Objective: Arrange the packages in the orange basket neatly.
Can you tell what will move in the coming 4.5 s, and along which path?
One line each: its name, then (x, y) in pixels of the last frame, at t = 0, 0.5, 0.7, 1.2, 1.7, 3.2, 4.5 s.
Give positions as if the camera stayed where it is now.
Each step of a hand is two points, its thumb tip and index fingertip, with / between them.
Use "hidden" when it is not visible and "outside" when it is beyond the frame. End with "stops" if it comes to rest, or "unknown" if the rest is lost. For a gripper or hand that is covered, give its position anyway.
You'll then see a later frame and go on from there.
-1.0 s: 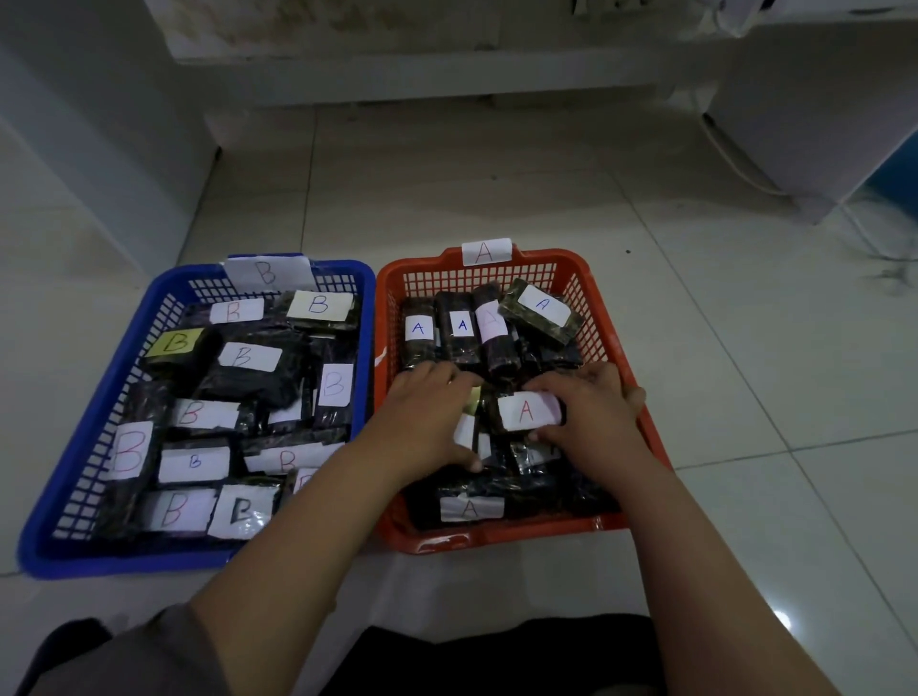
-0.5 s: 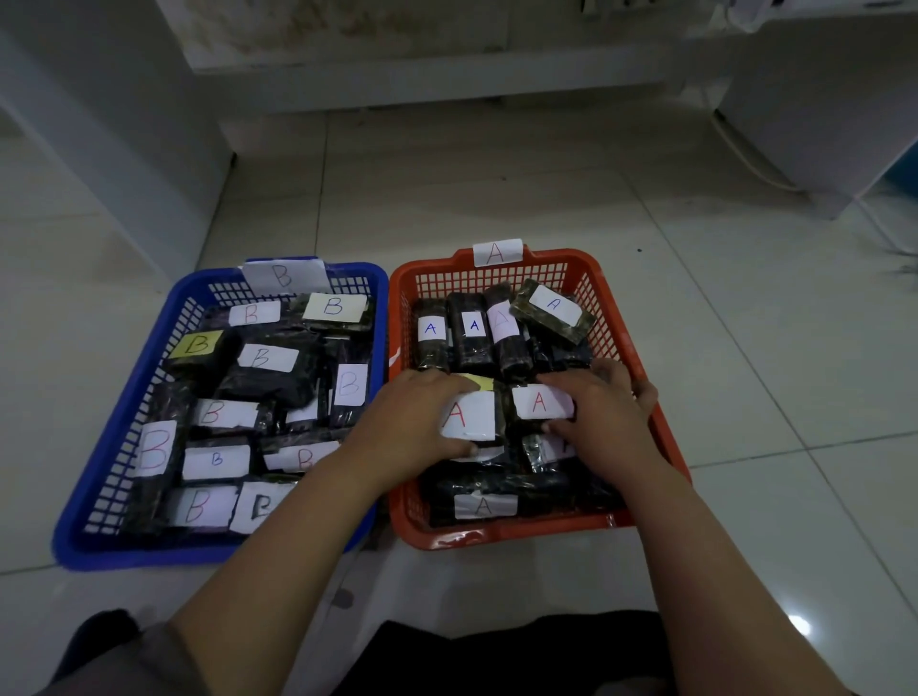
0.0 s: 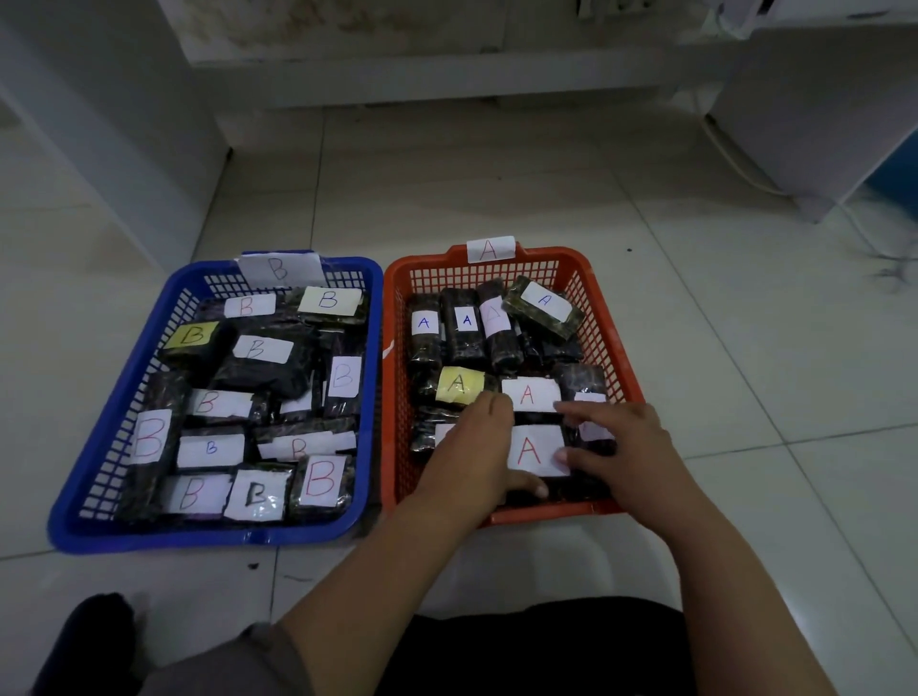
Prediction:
wide black package with large white label and red A: (535, 451) (529, 443) (529, 441) (532, 439) (529, 437) (529, 437) (537, 432)
small black package with white label and red A: (529, 395) (529, 395) (529, 395) (526, 387) (529, 377) (527, 370) (541, 375)
left hand: (551, 491)/(517, 422) (518, 466)/(510, 408) (519, 462)/(517, 383) (522, 460)/(512, 373) (537, 445)/(538, 373) (514, 383)/(516, 345) (545, 455)/(530, 407)
right hand: (555, 451)/(553, 400) (546, 459)/(547, 395) (545, 460)/(544, 393) (568, 354)/(572, 328) (530, 330)/(559, 291) (529, 365)/(518, 350) (541, 367)/(534, 338)

